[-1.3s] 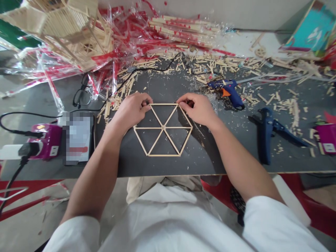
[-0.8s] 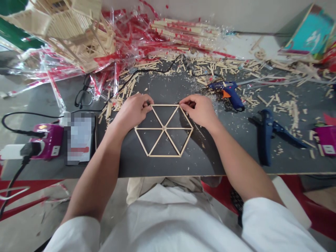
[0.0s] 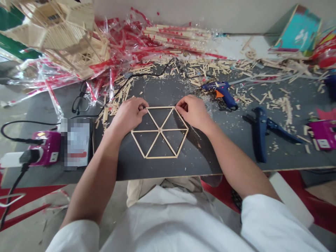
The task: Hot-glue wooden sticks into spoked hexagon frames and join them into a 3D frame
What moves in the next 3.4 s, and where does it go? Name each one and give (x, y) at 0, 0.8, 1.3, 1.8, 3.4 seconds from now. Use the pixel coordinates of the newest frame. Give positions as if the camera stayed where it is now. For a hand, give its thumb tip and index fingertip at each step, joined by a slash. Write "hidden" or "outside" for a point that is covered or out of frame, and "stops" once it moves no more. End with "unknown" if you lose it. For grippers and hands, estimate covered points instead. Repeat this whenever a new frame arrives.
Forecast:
left hand: (145, 111)/(148, 109) (146, 111)/(147, 107) (144, 105)/(143, 101) (121, 83)/(125, 93) (140, 108)/(137, 103)
right hand: (178, 108)/(178, 110) (181, 107)/(177, 107) (193, 94)/(190, 96) (187, 99)/(191, 100) (200, 100)/(196, 102)

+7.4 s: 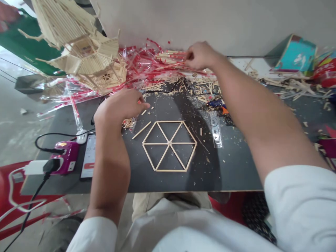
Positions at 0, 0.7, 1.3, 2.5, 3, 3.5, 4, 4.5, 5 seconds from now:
red and clear plastic chopstick wrapper: hidden (189, 84) (180, 91) (139, 110) stops
long wooden chopstick: hidden hidden hidden (257, 40) (246, 55) (207, 87) (183, 109) (170, 114) hidden
wooden chopstick: hidden hidden hidden (258, 38) (248, 54) (214, 86) (204, 124) (198, 139) (197, 141)
left hand: (148, 105)/(142, 107) (156, 85)/(157, 82) (183, 83)/(181, 86) (148, 83)/(146, 91) (149, 80)/(139, 74) (194, 96)/(187, 106) (176, 108)/(174, 112) (172, 109)/(172, 110) (183, 117)/(182, 120)

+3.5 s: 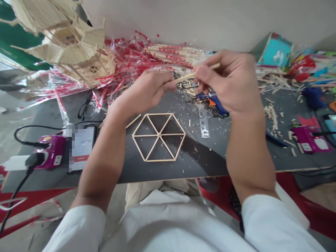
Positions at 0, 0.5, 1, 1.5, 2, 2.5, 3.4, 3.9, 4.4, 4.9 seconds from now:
long wooden chopstick: (189, 76) (171, 101) (160, 107) hidden hidden hidden hidden hidden hidden hidden
wooden chopstick: (194, 74) (191, 114) (186, 130) (185, 132) (185, 134) (185, 134) (183, 130) (182, 130) (182, 130) (186, 129)
left hand: (176, 84)/(173, 95) (164, 99)/(163, 104) (161, 101)/(162, 102) (172, 110)/(172, 112) (173, 112)/(174, 115) (174, 113)/(174, 116) (173, 113)/(174, 116) (172, 113)/(174, 115) (171, 113)/(173, 115) (179, 113)/(180, 115)
right hand: (190, 69)/(192, 74) (206, 127)/(206, 130) (195, 144)/(193, 143) (194, 143)/(191, 143) (193, 144)/(191, 144) (191, 144)/(189, 143) (187, 136)/(186, 136) (188, 136)/(186, 135) (187, 136)/(186, 134) (190, 135)/(190, 134)

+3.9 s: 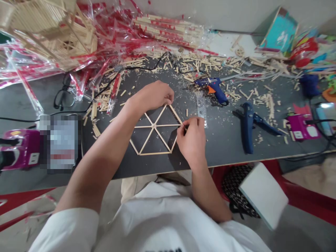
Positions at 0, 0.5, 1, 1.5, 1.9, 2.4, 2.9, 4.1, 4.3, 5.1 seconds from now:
dark blue cutting pliers: (251, 122) (251, 122) (251, 122) (251, 122) (251, 122) (251, 122) (266, 127) (177, 117) (177, 116) (174, 115)
wooden chopstick: (179, 120) (179, 120) (184, 118) (174, 112) (174, 113) (181, 110) (179, 101) (178, 101) stops
left hand: (168, 101)/(170, 104) (167, 101)/(169, 104) (176, 101)/(177, 103) (160, 112)/(164, 117) (161, 115)/(164, 119) (152, 114)/(164, 114) (157, 112)/(162, 112) (160, 111)/(162, 111) stops
right hand: (185, 127)/(183, 126) (184, 126)/(183, 124) (187, 125)/(187, 124) (177, 119)/(176, 116) (176, 115)/(173, 116) unknown

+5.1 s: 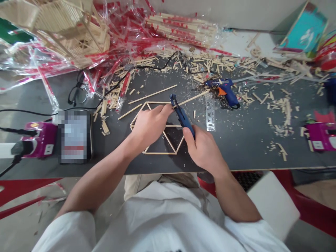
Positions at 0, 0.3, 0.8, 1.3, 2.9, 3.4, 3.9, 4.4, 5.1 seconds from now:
blue hot glue gun: (225, 92) (225, 92) (225, 92) (225, 92) (225, 92) (225, 92) (221, 79) (222, 85) (205, 90)
dark blue cutting pliers: (182, 117) (187, 113) (240, 118) (264, 126) hidden (266, 128) stops
wooden chopstick: (184, 102) hidden hidden hidden (158, 6) (169, 15) (164, 96) stops
left hand: (168, 111)/(169, 113) (164, 108)/(168, 109) (156, 112)/(167, 102) (159, 112)/(173, 107) (156, 104)/(164, 104) (154, 101)/(161, 98) (163, 105)/(167, 102) (163, 103)/(165, 102) (162, 103)/(164, 101)
right hand: (184, 128)/(190, 138) (192, 124)/(193, 135) (236, 134)/(237, 134) (253, 131)/(274, 130) (164, 5)/(166, 4) (186, 22)/(178, 19) (205, 81)/(213, 73) (218, 92)/(226, 84) (201, 101)/(203, 97)

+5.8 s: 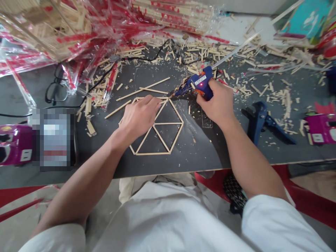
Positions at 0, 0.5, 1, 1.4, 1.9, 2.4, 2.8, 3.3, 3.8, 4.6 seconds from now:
blue hot glue gun: (200, 83) (200, 82) (198, 82) (197, 83) (196, 85) (197, 83) (196, 85) (196, 84) (206, 100) (205, 101)
left hand: (158, 105)/(159, 105) (170, 118)/(173, 109) (172, 124)/(175, 112) (172, 124)/(176, 112) (172, 124)/(176, 112) (172, 123)/(176, 112) (172, 124)/(176, 112) (172, 124)/(176, 112) (172, 124)/(175, 114) (173, 124)/(175, 116)
right hand: (194, 94)/(197, 90) (194, 93)/(197, 89) (192, 92)/(196, 89) (193, 93)/(197, 91) (191, 93)/(197, 92) (191, 93)/(197, 91) (192, 95)/(198, 93) (191, 93)/(197, 92) (202, 114)/(214, 106) (201, 111)/(210, 109)

